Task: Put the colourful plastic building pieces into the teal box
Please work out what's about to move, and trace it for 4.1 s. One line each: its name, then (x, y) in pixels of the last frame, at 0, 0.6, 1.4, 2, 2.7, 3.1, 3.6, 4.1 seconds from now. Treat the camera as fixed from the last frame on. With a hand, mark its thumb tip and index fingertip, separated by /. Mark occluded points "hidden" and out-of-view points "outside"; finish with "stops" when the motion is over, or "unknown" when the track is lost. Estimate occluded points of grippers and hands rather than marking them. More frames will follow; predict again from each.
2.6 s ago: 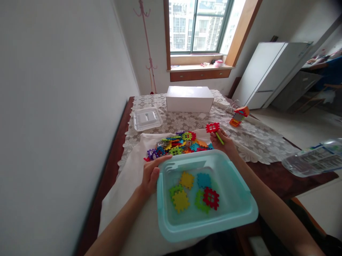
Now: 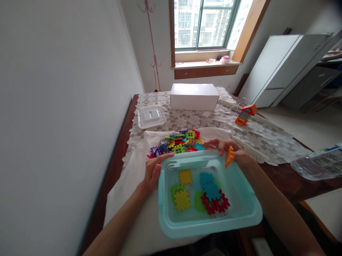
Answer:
orange square building piece: (229, 156) (202, 181) stops
purple window piece with blue piece: (156, 151) (156, 151) (157, 151) (150, 148) (181, 185) stops
red and purple building pieces: hidden hidden hidden (161, 153) (158, 152) (159, 151) (153, 149) (156, 151)
left hand: (159, 165)/(174, 157) (158, 167)/(172, 156) (163, 150)/(161, 144) (150, 145)/(143, 140) (163, 149)/(158, 139) (160, 151)/(158, 140) (158, 149)/(155, 142) (159, 149)/(160, 144)
right hand: (227, 153)/(218, 154) (218, 142)/(211, 146) (201, 144)/(199, 141) stops

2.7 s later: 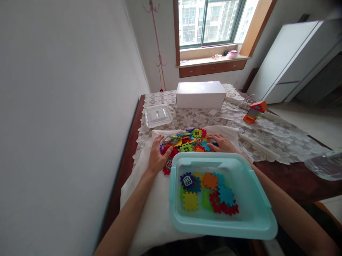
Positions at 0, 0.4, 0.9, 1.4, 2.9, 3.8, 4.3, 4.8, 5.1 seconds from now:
red and purple building pieces: (166, 149) (166, 149) (162, 147) (164, 149) (207, 193) stops
grey building pieces: hidden hidden hidden (172, 142) (167, 141) (166, 142) (162, 142) (157, 140) (168, 145)
left hand: (170, 147)/(166, 138) (167, 149)/(165, 138) (166, 147)/(163, 140) (167, 147)/(167, 142) (171, 146)/(168, 136) (173, 145)/(169, 137) (165, 140)/(166, 137) (161, 139)/(156, 134) (169, 146)/(166, 139)

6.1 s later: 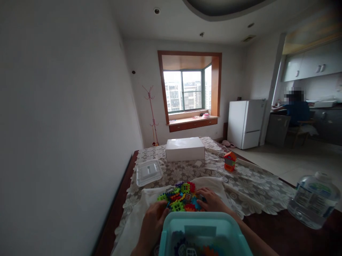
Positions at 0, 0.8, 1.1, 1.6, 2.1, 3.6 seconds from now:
orange and yellow building pieces: (161, 212) (161, 212) (161, 209) (162, 209) (160, 212) (166, 216)
left hand: (168, 209)/(168, 204) (165, 215)/(165, 197) (167, 212)/(166, 200) (165, 207)/(166, 205) (159, 215)/(164, 209) (165, 209)/(163, 203)

